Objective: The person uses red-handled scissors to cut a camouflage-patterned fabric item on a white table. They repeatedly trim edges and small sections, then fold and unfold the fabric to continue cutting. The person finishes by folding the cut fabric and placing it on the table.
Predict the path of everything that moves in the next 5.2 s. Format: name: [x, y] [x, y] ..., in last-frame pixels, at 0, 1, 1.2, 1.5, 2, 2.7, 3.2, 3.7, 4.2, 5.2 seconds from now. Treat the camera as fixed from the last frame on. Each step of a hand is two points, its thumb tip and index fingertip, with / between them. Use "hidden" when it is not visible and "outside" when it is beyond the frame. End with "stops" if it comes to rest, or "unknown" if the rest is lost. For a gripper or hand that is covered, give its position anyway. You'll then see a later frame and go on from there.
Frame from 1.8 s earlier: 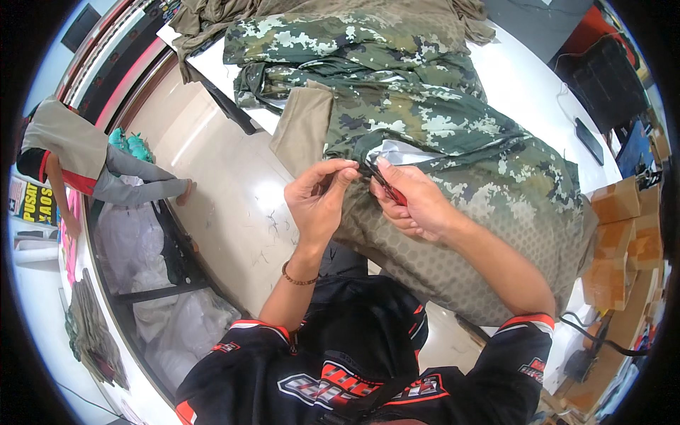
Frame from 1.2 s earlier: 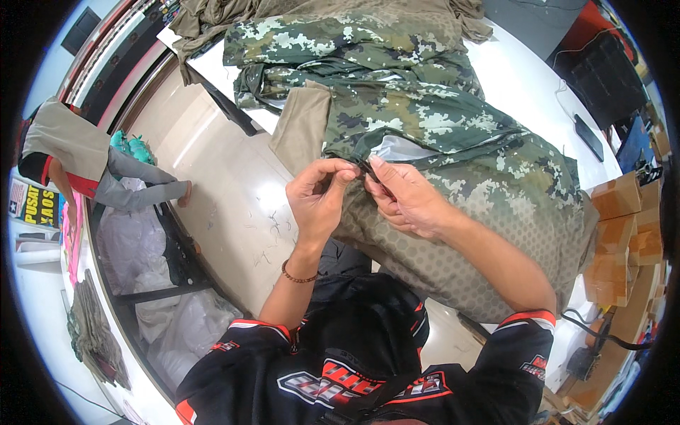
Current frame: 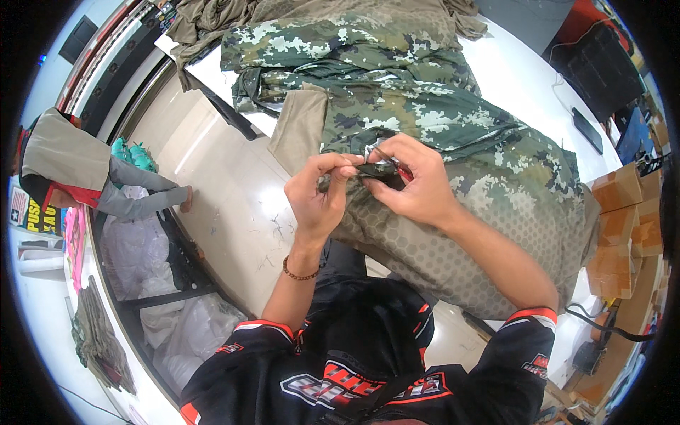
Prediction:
red-handled thread scissors: [391, 167] [382, 168] [373, 170] [365, 170] [364, 173] [405, 154] [446, 142] [477, 134] [419, 120] [410, 187]
green and tan camouflage shirt: [462, 189] [460, 188] [460, 186] [456, 185] [461, 186] [464, 203] [464, 203] [464, 203] [452, 193] [460, 198]
left hand: [351, 162]/[345, 161] [321, 149]/[328, 152] [319, 150]/[327, 152] [323, 155]/[330, 155] [325, 158]/[332, 157] [205, 197]/[200, 187] [242, 174]/[238, 161] [316, 103]/[314, 88] [337, 101]/[335, 99] [382, 194]/[367, 180]
right hand: [380, 178]/[378, 159] [386, 155]/[381, 195] [375, 162]/[375, 197] [368, 164]/[379, 202] [368, 165]/[385, 199] [413, 124]/[391, 170] [486, 90]/[466, 116] [455, 139]/[458, 136] [398, 121]/[400, 113] [399, 185]/[392, 174]

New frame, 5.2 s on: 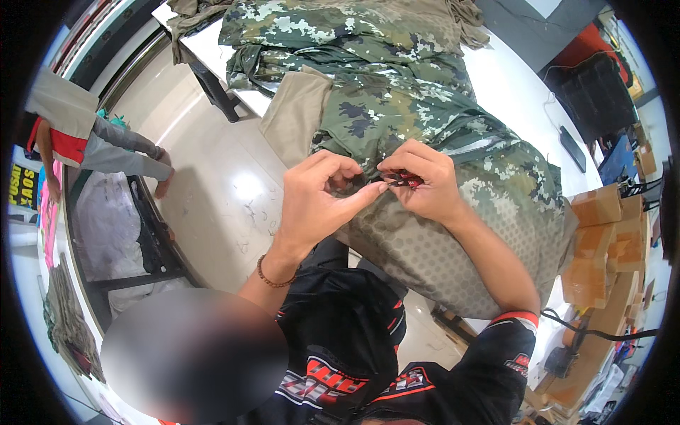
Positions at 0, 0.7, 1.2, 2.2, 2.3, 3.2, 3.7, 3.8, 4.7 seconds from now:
red-handled thread scissors: [402, 182] [395, 187] [404, 192] [393, 195] [389, 197] [377, 194] [372, 190] [369, 191] [412, 157]
green and tan camouflage shirt: [452, 197] [448, 196] [446, 196] [445, 192] [445, 191] [445, 192] [446, 192] [447, 191] [440, 190]
left hand: [374, 185]/[360, 170] [361, 199]/[354, 192] [368, 196]/[362, 191] [363, 193]/[358, 193] [364, 195]/[360, 193] [353, 196]/[351, 192] [358, 195]/[353, 190] [359, 197]/[353, 192] [280, 157]/[274, 141]
right hand: [390, 178]/[385, 166] [390, 189]/[383, 179] [391, 167]/[400, 212] [384, 177]/[407, 212] [381, 181]/[406, 216] [375, 177]/[397, 217] [371, 177]/[392, 217] [369, 178]/[387, 217] [388, 160]/[385, 151]

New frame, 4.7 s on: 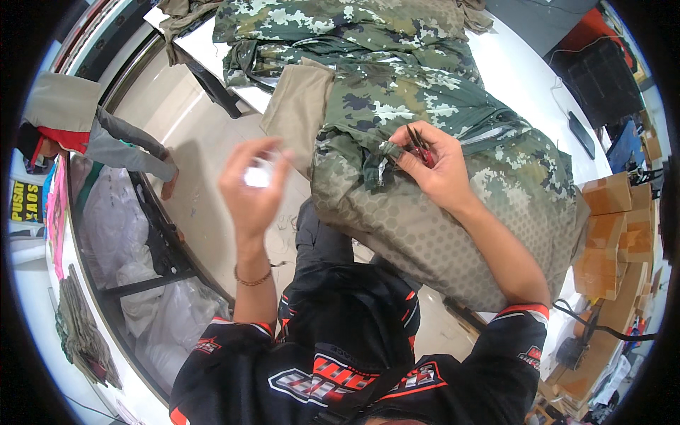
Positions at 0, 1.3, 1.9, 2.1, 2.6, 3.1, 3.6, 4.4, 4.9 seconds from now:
red-handled thread scissors: [422, 149] [433, 145] [425, 126] [426, 128] [419, 136] [412, 140] [431, 167] [413, 168] [412, 179]
green and tan camouflage shirt: [452, 183] [470, 192] [476, 187] [473, 186] [471, 187] stops
left hand: [283, 155]/[277, 139] [388, 156]/[379, 133] [401, 164]/[390, 140] [396, 156]/[392, 140] [385, 162]/[382, 155] [377, 155]/[373, 156] [379, 172]/[377, 163] [378, 177]/[379, 169] [373, 171]/[369, 162]
right hand: [397, 153]/[393, 144] [407, 148]/[405, 138] [403, 127]/[401, 120] [402, 128]/[402, 121] [399, 135]/[397, 125] [400, 138]/[398, 128] [427, 137]/[419, 189] [407, 147]/[420, 191] [406, 155]/[421, 200]

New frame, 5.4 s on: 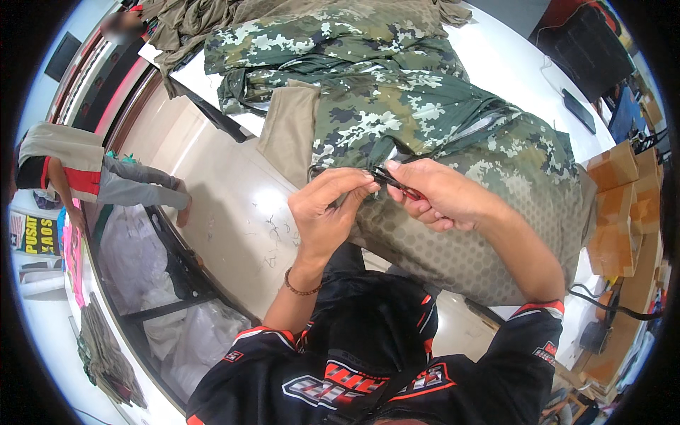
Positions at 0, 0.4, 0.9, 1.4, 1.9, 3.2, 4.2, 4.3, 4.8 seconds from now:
red-handled thread scissors: [398, 185] [393, 178] [396, 184] [393, 183] [391, 178] [444, 105] [439, 118] [439, 118] [411, 168]
left hand: [368, 184]/[368, 176] [370, 182]/[373, 178] [364, 176]/[359, 166] [365, 182]/[359, 171] [370, 180]/[366, 173] [334, 188]/[322, 168] [220, 171]/[213, 164] [191, 181]/[183, 173] [287, 114]/[284, 100]
right hand: [388, 161]/[403, 201] [389, 153]/[403, 190] [386, 161]/[405, 201] [385, 164]/[404, 200] [384, 156]/[400, 195] [428, 104]/[422, 123] [415, 121]/[415, 122] [412, 123]/[415, 123] [393, 187]/[377, 155]

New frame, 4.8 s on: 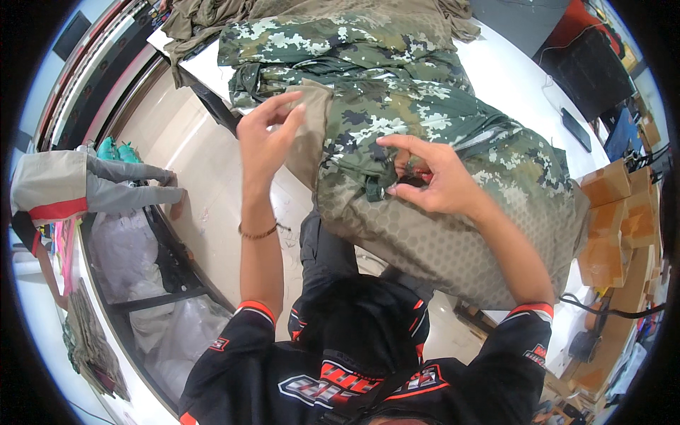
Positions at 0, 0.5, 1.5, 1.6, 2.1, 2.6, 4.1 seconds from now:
red-handled thread scissors: [418, 173] [416, 191] [409, 116] [387, 90] [380, 93] [396, 105] [428, 139]
left hand: [300, 112]/[298, 98] [356, 96]/[343, 87] [198, 175]/[187, 168] [236, 139]/[225, 127] [334, 94]/[336, 89] [191, 210]/[180, 197] [379, 164]/[380, 156]
right hand: [399, 190]/[386, 158] [404, 216]/[402, 203] [380, 115]/[384, 107] [369, 92]/[371, 79] [368, 94]/[367, 78] [377, 107]/[377, 98] [413, 133]/[406, 141]

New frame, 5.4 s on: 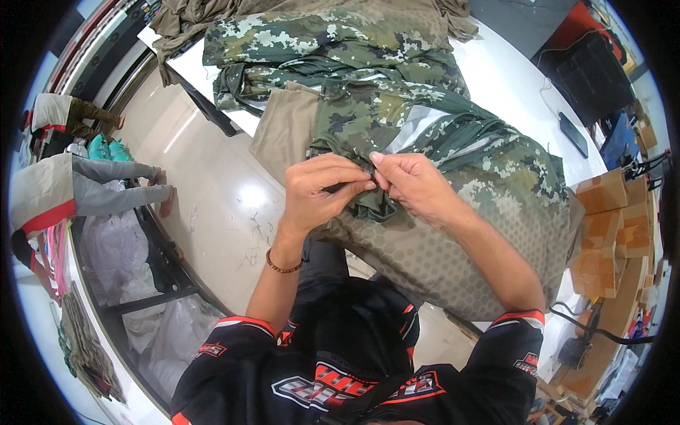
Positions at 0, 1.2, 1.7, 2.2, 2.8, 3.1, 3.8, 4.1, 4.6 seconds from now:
red-handled thread scissors: [380, 173] [410, 150] [401, 160] [383, 161] [387, 177] [377, 180] [404, 158] [399, 150] [382, 179]
green and tan camouflage shirt: [448, 200] [455, 200] [461, 203] [460, 202] stops
left hand: [368, 183]/[364, 176] [369, 148]/[362, 138] [351, 141]/[349, 144] [342, 150]/[341, 151] [336, 150]/[338, 151] [338, 155]/[338, 155] [199, 144]/[188, 136] [367, 178]/[366, 162] [332, 144]/[332, 151]
right hand: [377, 154]/[386, 190] [391, 144]/[381, 147] [372, 166]/[372, 132] [366, 172]/[366, 147] [383, 149]/[376, 190] [374, 159]/[374, 192] [407, 130]/[388, 161] [403, 137]/[383, 160] [375, 183]/[371, 165]

